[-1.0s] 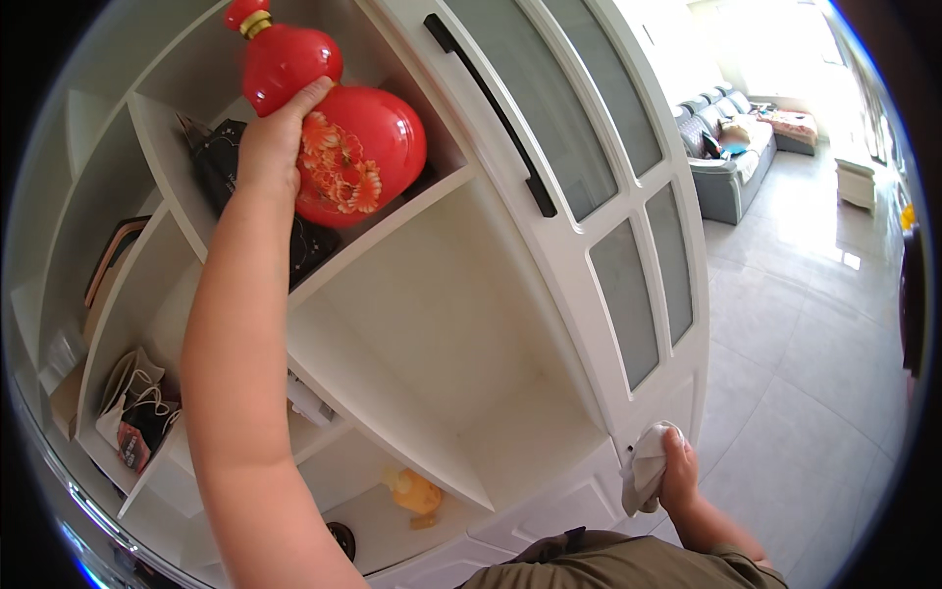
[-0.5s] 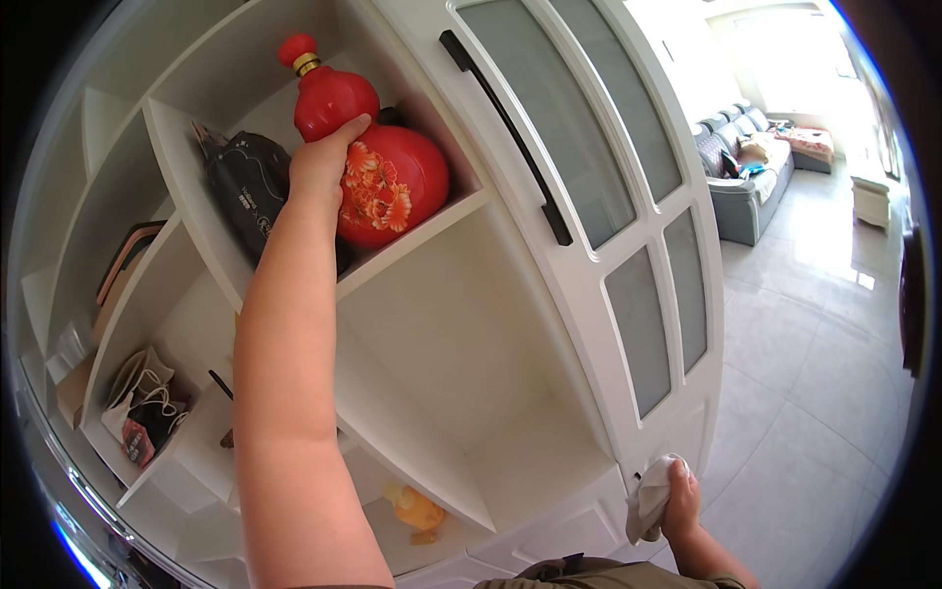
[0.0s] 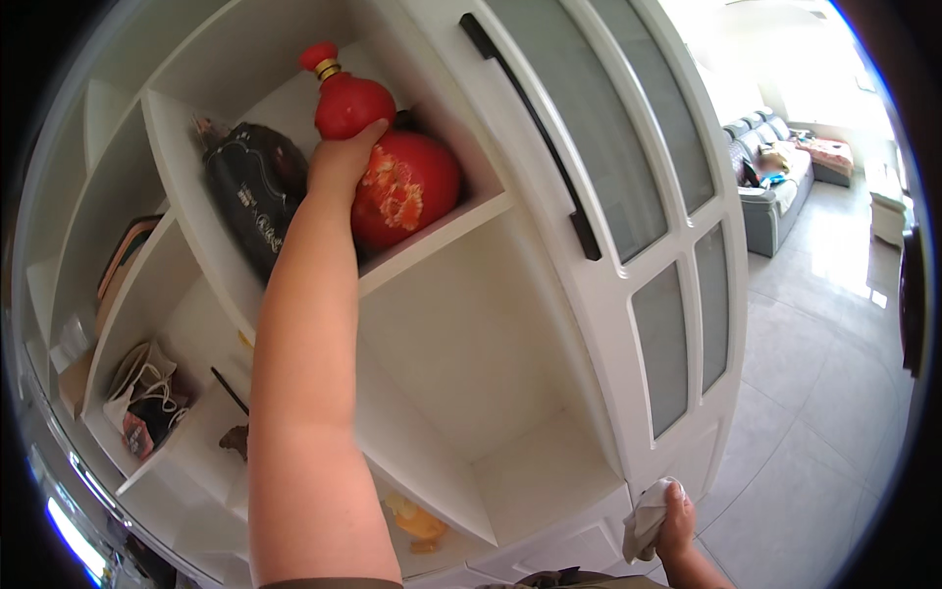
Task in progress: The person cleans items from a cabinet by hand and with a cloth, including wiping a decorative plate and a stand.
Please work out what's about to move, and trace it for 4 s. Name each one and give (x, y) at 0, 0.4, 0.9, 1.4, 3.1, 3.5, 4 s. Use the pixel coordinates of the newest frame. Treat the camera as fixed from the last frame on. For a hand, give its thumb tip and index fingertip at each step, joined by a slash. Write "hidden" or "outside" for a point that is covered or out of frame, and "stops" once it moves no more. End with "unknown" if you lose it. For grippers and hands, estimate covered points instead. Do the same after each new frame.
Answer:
red gourd-shaped vase: (386, 162) (401, 181) (383, 222) (383, 222) hidden hidden hidden
white cleaning cloth: (646, 520) (631, 532) (539, 535) (505, 564) (274, 584) outside (320, 583)
dark carved plate stand: (240, 434) (240, 434) (240, 434) (250, 420) (234, 554) (233, 555) (234, 565)
left hand: (383, 118)/(361, 130) (396, 114)/(363, 122) (241, 456)/(219, 448) (252, 418)/(253, 419) outside/(258, 574) (267, 583)/(257, 568) outside/(235, 582)
right hand: (678, 485)/(658, 494) (659, 488)/(642, 501) (559, 493)/(546, 506) (523, 529)/(513, 538) outside/(266, 586) outside (330, 574)/(317, 552)

